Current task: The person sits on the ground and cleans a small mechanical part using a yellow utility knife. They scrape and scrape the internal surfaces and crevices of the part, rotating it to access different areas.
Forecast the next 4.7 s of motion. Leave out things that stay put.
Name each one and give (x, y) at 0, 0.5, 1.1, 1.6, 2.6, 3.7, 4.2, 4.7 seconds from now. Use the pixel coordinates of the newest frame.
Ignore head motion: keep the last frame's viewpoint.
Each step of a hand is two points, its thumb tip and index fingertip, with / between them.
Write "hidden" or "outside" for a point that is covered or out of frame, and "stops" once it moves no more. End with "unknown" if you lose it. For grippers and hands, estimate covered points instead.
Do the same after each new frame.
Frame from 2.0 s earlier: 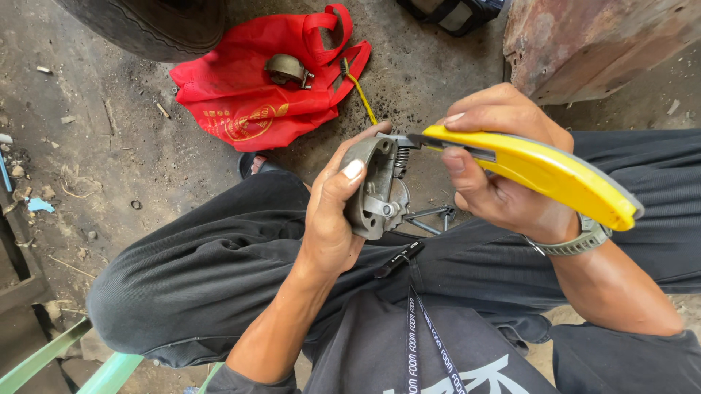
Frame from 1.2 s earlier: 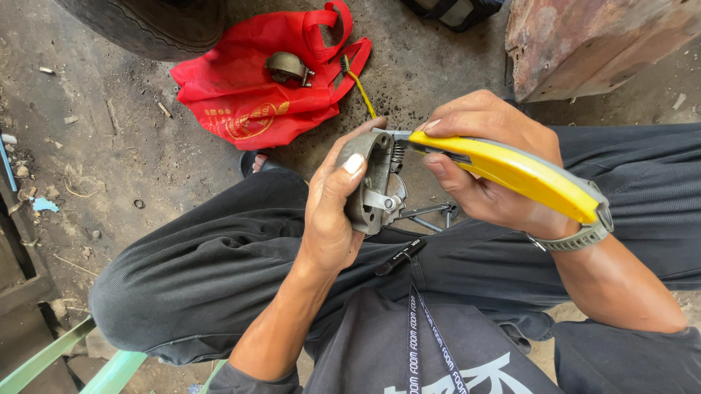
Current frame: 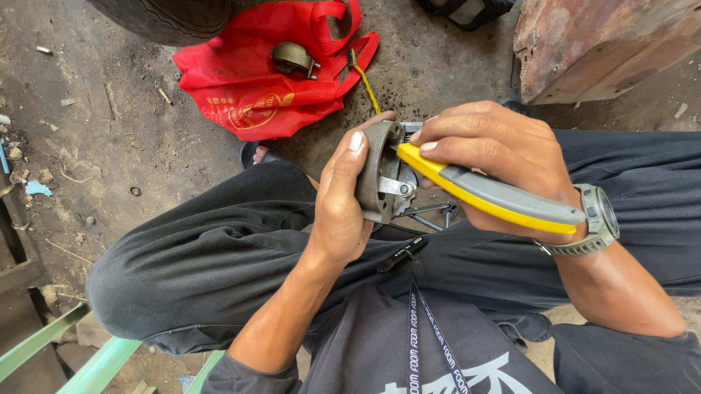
yellow utility knife: (486, 194) (525, 173) (487, 198) (492, 201) (515, 198) (478, 188) (449, 204) (451, 202)
left hand: (359, 139)/(392, 118) (356, 136)/(391, 122) (363, 140)/(397, 118) (362, 139)/(394, 123) (366, 143)/(411, 121) (365, 142)/(409, 118) (373, 141)/(409, 118) (370, 137)/(411, 116)
right hand: (431, 183)/(425, 156) (447, 157)/(456, 136) (439, 200)/(426, 167) (441, 194)/(438, 161) (445, 181)/(460, 155) (422, 200)/(451, 156) (422, 199)/(442, 172) (418, 204)/(437, 168)

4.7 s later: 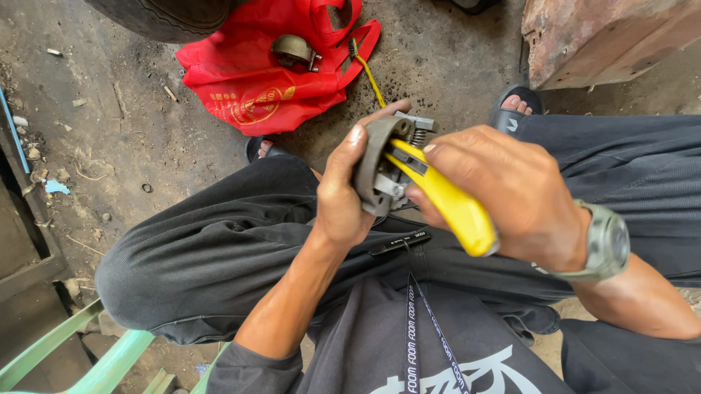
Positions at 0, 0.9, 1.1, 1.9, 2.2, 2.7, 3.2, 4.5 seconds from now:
yellow utility knife: (441, 194) (453, 204) (451, 214) (456, 192) (449, 197) (442, 199) (443, 198) (488, 186)
left hand: (360, 129)/(403, 106) (358, 141)/(414, 109) (367, 140)/(421, 112) (358, 130)/(403, 103) (351, 128)/(400, 100) (363, 134)/(405, 101) (358, 131)/(406, 100) (347, 129)/(396, 96)
right hand: (409, 196)/(426, 159) (418, 205)/(439, 168) (418, 213)/(438, 178) (423, 193)/(448, 162) (418, 200)/(437, 164) (413, 192)/(431, 163) (410, 194)/(431, 164) (451, 201)/(467, 147)

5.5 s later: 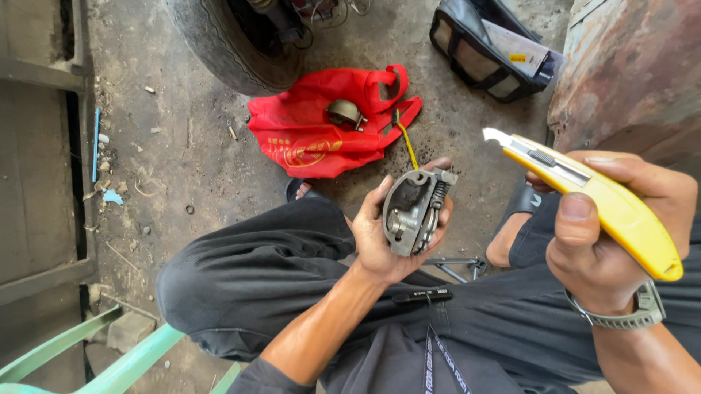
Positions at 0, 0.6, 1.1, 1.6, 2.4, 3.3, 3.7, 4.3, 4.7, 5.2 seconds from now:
gray metal mechanical part with spring: (415, 211) (420, 169) (435, 199) (429, 195) (430, 193) (430, 200) (423, 196) stops
yellow utility knife: (592, 197) (630, 194) (634, 205) (531, 231) (483, 226) (498, 238) (516, 239) (496, 237) (525, 240) (519, 243)
left hand: (388, 177)/(448, 163) (429, 173)/(412, 125) (408, 179)/(437, 151) (401, 174)/(430, 148) (405, 178)/(430, 152) (403, 175)/(444, 164) (393, 175)/(425, 172) (399, 176)/(441, 163) (391, 175)/(433, 161) (392, 173)/(429, 163)
right hand: (570, 192)/(606, 161) (622, 193)/(649, 162) (610, 201)/(614, 169) (501, 235)/(520, 202) (455, 232)/(476, 200) (468, 231)/(484, 208) (483, 235)/(506, 207) (467, 237)/(491, 206) (498, 242)/(525, 215) (491, 241)/(512, 214)

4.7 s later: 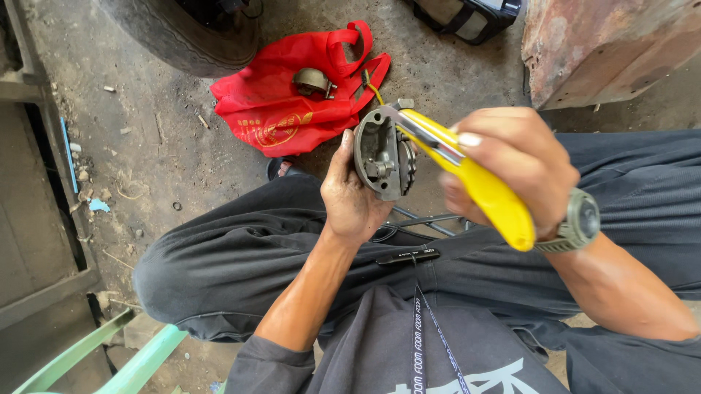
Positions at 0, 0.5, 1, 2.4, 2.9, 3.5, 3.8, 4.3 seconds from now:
gray metal mechanical part with spring: (383, 152) (384, 150) (388, 153) (375, 172) (373, 176) (382, 169) (377, 166) (384, 161)
yellow utility knife: (473, 175) (469, 180) (444, 176) (519, 182) (509, 238) (422, 204) (409, 216) (430, 173)
left hand: (347, 134)/(389, 112) (347, 132)/(383, 115) (353, 133)/(389, 125) (341, 151)/(394, 119) (339, 157)/(394, 121) (354, 153)/(402, 119) (338, 139)/(394, 118) (345, 128)/(399, 111)
right hand: (448, 182)/(468, 148) (442, 182)/(457, 150) (418, 177)/(429, 147) (504, 188)/(535, 152) (483, 253)/(496, 204) (392, 209)/(411, 174) (376, 223)/(412, 191) (393, 160)/(425, 181)

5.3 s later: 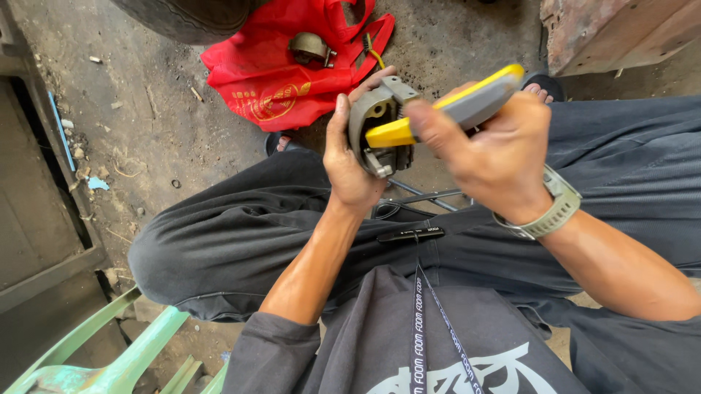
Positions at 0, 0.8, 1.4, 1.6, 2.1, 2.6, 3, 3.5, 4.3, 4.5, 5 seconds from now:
gray metal mechanical part with spring: (380, 129) (369, 153) (368, 126) (384, 118) (389, 118) (388, 123) (382, 127) (386, 125) stops
yellow utility knife: (449, 111) (558, 94) (544, 95) (526, 63) (436, 83) (444, 81) (528, 159) (481, 170) (454, 196) (458, 190) (508, 174)
left hand: (340, 96)/(390, 72) (339, 102)/(406, 94) (319, 94)/(373, 61) (339, 93)/(381, 67) (375, 115)/(381, 76) (345, 103)/(378, 77) (339, 99)/(379, 78) (343, 102)/(382, 80) (332, 114)/(387, 80) (334, 115)/(387, 80) (329, 112)/(387, 78)
right hand: (415, 108)/(428, 121) (595, 66)/(575, 94) (555, 96)/(555, 62) (520, 82)/(551, 35) (422, 102)/(429, 62) (429, 104)/(440, 63) (482, 159)/(502, 118) (431, 171)/(439, 144) (411, 180)/(420, 159) (419, 170)/(427, 153) (464, 146)/(473, 134)

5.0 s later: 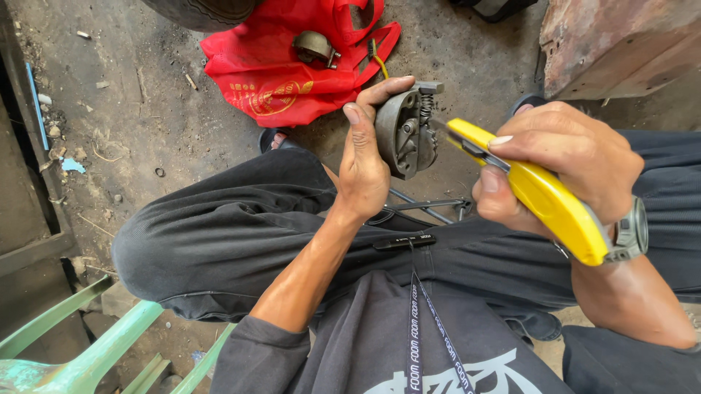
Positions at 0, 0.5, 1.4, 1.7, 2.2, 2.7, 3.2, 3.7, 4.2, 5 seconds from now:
gray metal mechanical part with spring: (406, 130) (403, 129) (406, 137) (402, 137) (394, 132) (401, 132) (398, 128) (400, 131) (407, 133) (389, 123)
yellow utility knife: (528, 187) (488, 188) (526, 174) (547, 166) (551, 169) (499, 175) (494, 162) (525, 167) (504, 159) (495, 171)
left hand: (349, 111)/(406, 83) (349, 112)/(404, 80) (387, 118)/(406, 88) (395, 114)/(405, 86) (385, 110)/(397, 88) (401, 115)/(404, 87) (394, 109)/(398, 81) (380, 98)/(401, 85) (400, 107)/(408, 89) (377, 102)/(379, 80)
right hand: (485, 156)/(496, 145) (444, 171)/(454, 151) (482, 156)/(494, 139) (507, 152)/(519, 126) (508, 152)/(520, 129) (452, 156)/(464, 139) (453, 150)/(460, 135) (473, 147)/(479, 135) (455, 145)/(467, 128) (449, 158)/(449, 151)

